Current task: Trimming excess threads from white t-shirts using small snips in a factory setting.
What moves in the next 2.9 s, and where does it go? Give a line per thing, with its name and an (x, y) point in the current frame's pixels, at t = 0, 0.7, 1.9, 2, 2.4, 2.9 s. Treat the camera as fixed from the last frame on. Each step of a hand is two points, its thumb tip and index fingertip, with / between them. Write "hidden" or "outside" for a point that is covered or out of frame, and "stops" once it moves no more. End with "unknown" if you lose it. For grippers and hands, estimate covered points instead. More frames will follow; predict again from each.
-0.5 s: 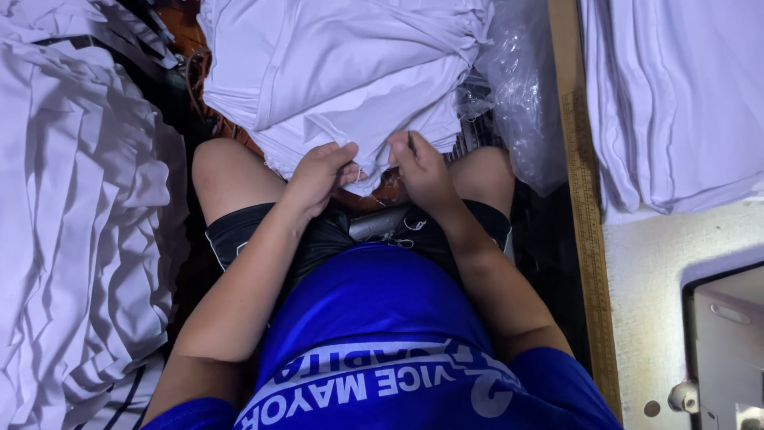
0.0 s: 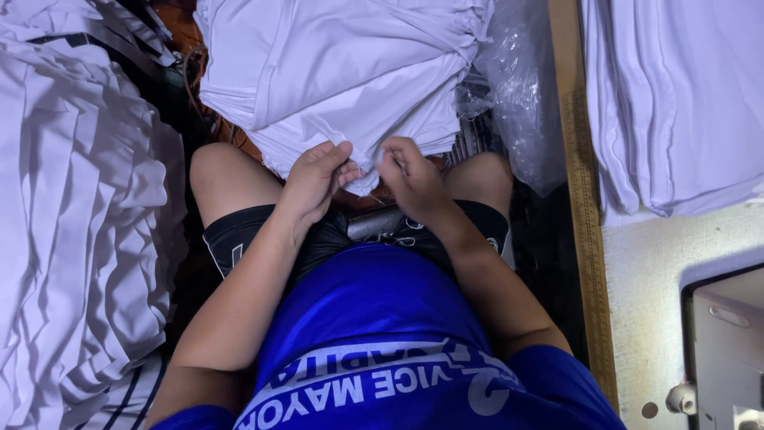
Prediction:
small black thread snips: (395, 160) (379, 159) (379, 193) (386, 187) (395, 160) (398, 146)
left hand: (351, 143)/(351, 156) (351, 140)/(354, 153) (347, 138)/(350, 150) (347, 137)/(350, 150) (370, 160)/(373, 154) (375, 167)/(372, 149)
right hand: (383, 160)/(379, 154) (375, 161)/(377, 154) (374, 193)/(374, 184) (379, 193)/(378, 178) (372, 156)/(374, 144) (382, 146)/(380, 152)

